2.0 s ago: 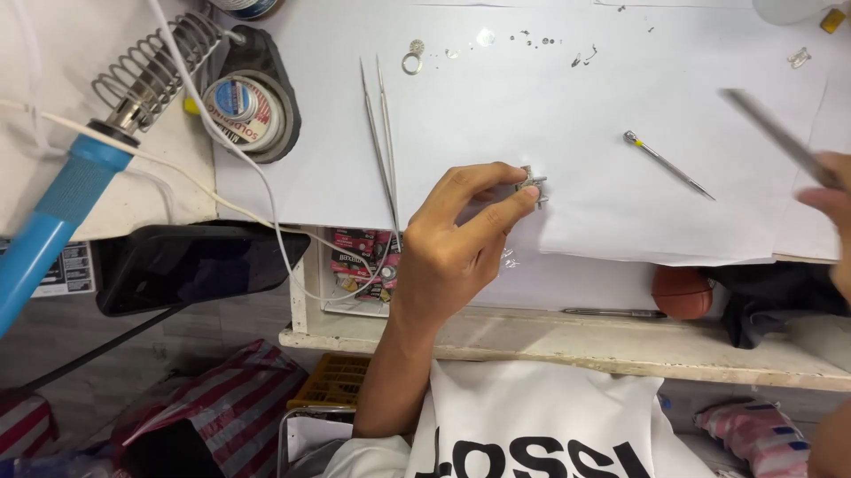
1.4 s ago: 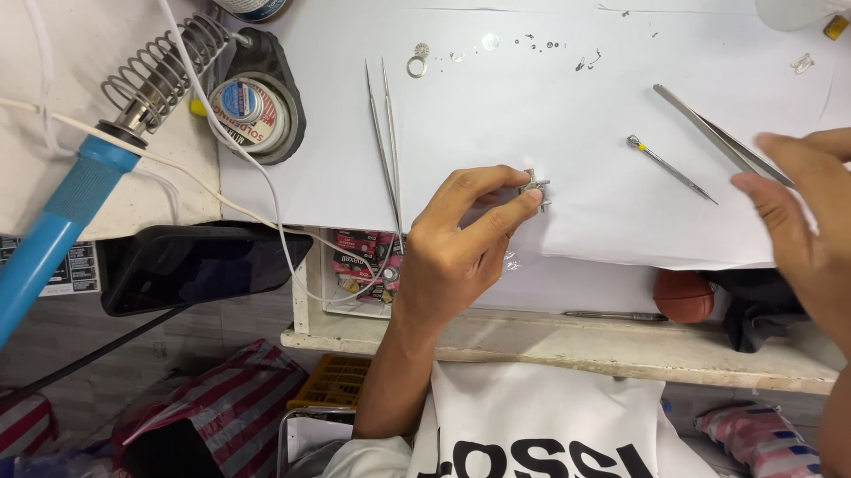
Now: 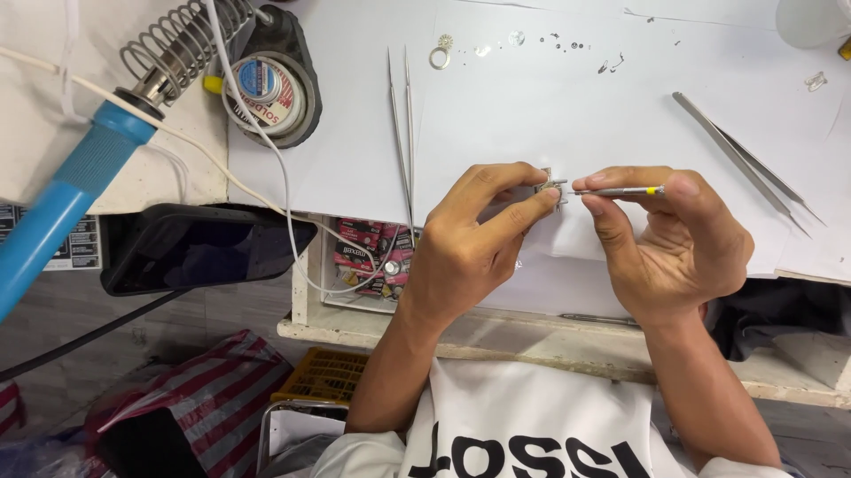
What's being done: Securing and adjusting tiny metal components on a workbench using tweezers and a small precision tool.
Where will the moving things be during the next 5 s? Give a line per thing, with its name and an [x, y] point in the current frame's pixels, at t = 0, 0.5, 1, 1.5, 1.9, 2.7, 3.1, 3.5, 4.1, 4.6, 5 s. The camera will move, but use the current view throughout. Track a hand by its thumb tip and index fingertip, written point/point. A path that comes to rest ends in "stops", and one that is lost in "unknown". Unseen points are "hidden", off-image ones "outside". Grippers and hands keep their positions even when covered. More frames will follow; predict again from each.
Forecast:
precision screwdriver with yellow band: [618, 191] [613, 201] [612, 200] [608, 199] [605, 200] [593, 198] [593, 196] [594, 194] [613, 188] [609, 189] [606, 190]
right hand: [593, 196]/[674, 187] [588, 204]/[665, 199] [586, 200]/[664, 206] [584, 198]/[660, 206] [582, 196]/[654, 205] [585, 195]/[640, 198] [593, 194]/[639, 189] [599, 198]/[639, 189] [603, 187]/[677, 178] [593, 190]/[661, 175] [589, 190]/[656, 180]

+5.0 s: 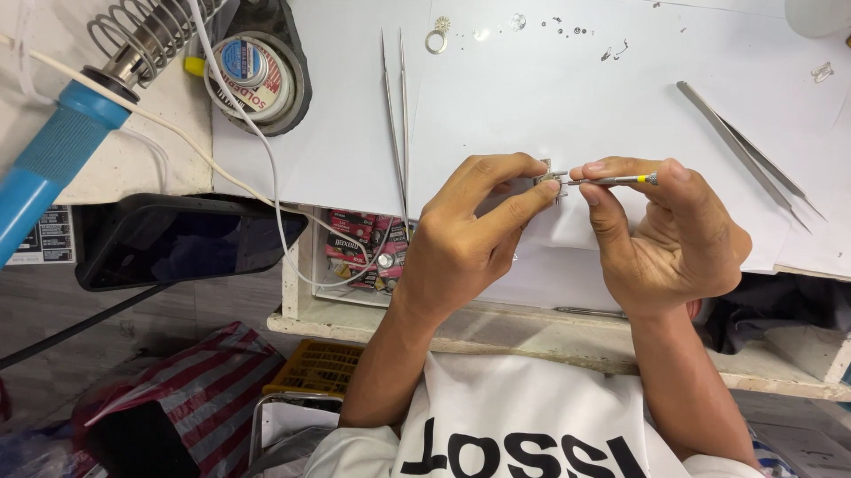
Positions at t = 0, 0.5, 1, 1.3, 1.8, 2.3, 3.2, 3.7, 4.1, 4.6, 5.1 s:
right hand: [592, 180]/[664, 170] [580, 183]/[642, 187] [597, 179]/[655, 168] [597, 178]/[654, 169] [598, 178]/[664, 161] [585, 184]/[645, 176] [597, 176]/[666, 155] [596, 177]/[661, 159] [584, 182]/[644, 174] [595, 179]/[660, 164] [596, 179]/[658, 161]

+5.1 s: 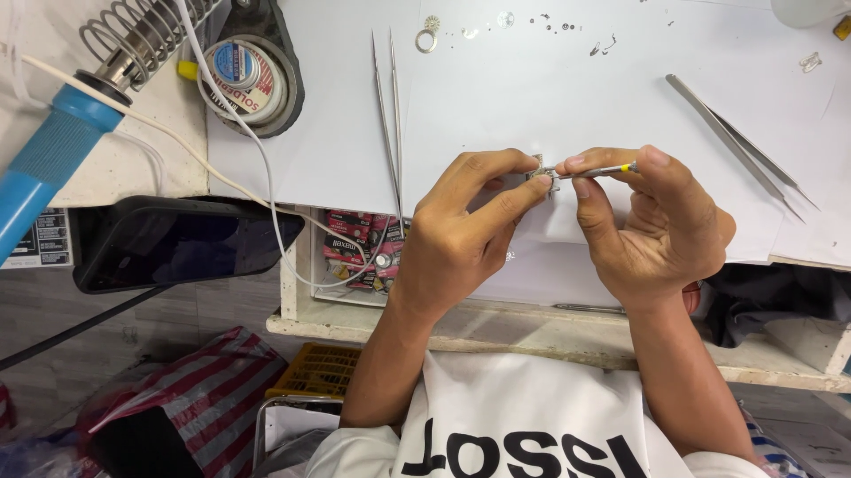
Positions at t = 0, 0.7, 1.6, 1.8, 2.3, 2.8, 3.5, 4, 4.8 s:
precision screwdriver with yellow band: [600, 171] [592, 177] [604, 173] [631, 154] [612, 162] [608, 162] [598, 173] stops
left hand: [520, 184]/[546, 181] [522, 183]/[549, 180] [524, 186]/[548, 181] [530, 187]/[549, 182] [539, 188]/[536, 190] [535, 187]/[535, 187] [535, 187]/[536, 187] [540, 186]/[535, 182] [542, 190]/[538, 165]
right hand: [588, 173]/[646, 152] [572, 175]/[630, 171] [572, 176]/[630, 169] [608, 162]/[711, 123] [585, 169]/[666, 142] [581, 170]/[659, 146] [578, 172]/[648, 152] [570, 175]/[629, 172] [568, 178]/[629, 174]

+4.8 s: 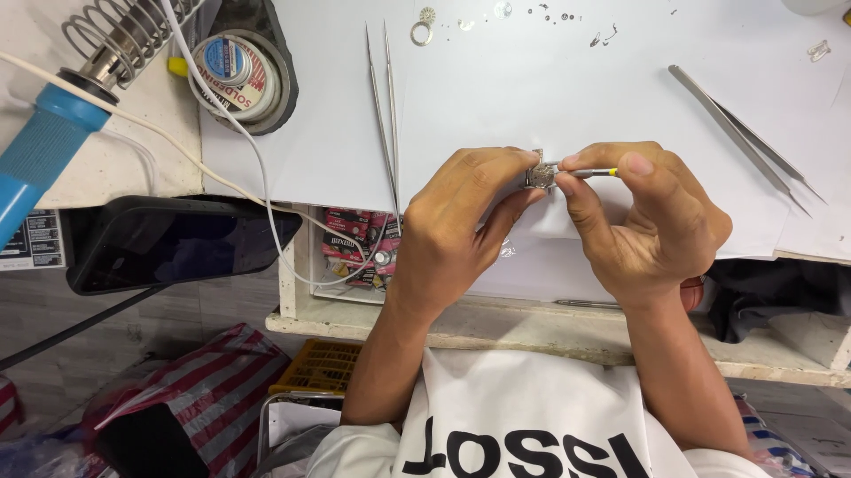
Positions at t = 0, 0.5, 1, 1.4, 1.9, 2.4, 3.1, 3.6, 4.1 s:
precision screwdriver with yellow band: [592, 173] [610, 161] [600, 167] [600, 167] [622, 163] [605, 160] [602, 164] [600, 168] [614, 165]
left hand: [538, 187]/[534, 162] [531, 181]/[521, 138] [530, 183]/[521, 143] [531, 181]/[522, 141] [531, 178]/[523, 145] stops
right hand: [566, 174]/[627, 169] [581, 169]/[669, 131] [575, 173]/[652, 146] [577, 171]/[651, 145] [598, 167]/[689, 136] [579, 166]/[661, 138] [577, 169]/[655, 142] [576, 169]/[650, 148] [590, 166]/[679, 143]

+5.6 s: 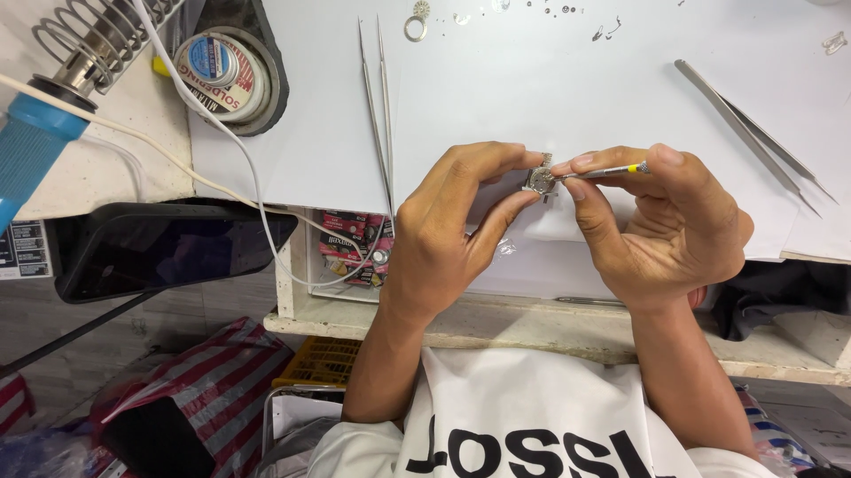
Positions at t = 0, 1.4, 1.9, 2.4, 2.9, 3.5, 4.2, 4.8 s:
precision screwdriver with yellow band: [602, 171] [599, 173] [623, 169] [612, 171] [608, 174] [607, 174] [606, 173] [600, 179]
right hand: [576, 173]/[655, 152] [575, 175]/[653, 154] [600, 169]/[694, 150] [587, 173]/[671, 155] [586, 171]/[667, 154] [587, 172]/[664, 153] [590, 170]/[663, 149] [583, 173]/[650, 161]

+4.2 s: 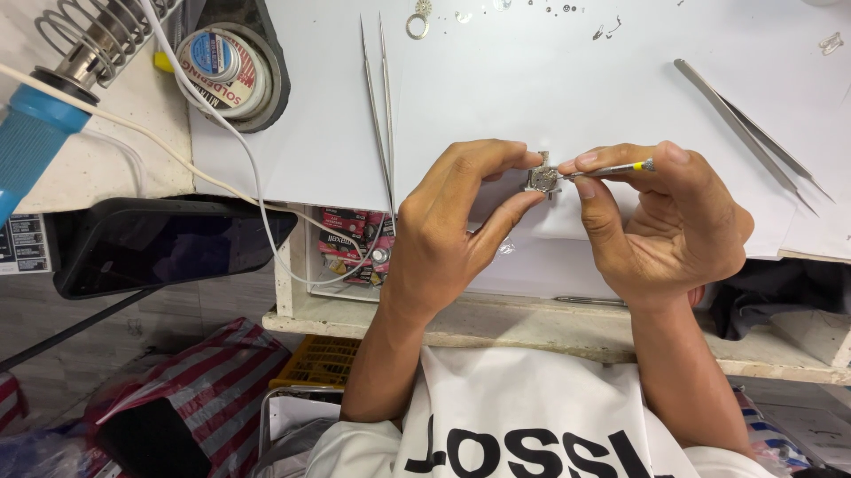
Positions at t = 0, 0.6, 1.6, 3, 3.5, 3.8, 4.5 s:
precision screwdriver with yellow band: [606, 170] [600, 175] [597, 181] [597, 181] [703, 163] outside [728, 176]
metal holder with watch movement: [543, 177] [543, 176] [545, 177] [545, 181] [552, 181] [555, 181] [563, 178]
left hand: [541, 190]/[523, 154] [543, 189]/[524, 156] [543, 190]/[525, 154] [544, 190]/[523, 157] [548, 193]/[529, 157] [547, 191]/[535, 156] [536, 188]/[556, 150]
right hand: [590, 168]/[663, 145] [583, 170]/[650, 157] [577, 175]/[637, 171] [579, 176]/[636, 172] [636, 170]/[804, 141] outside [758, 182]/[747, 175]

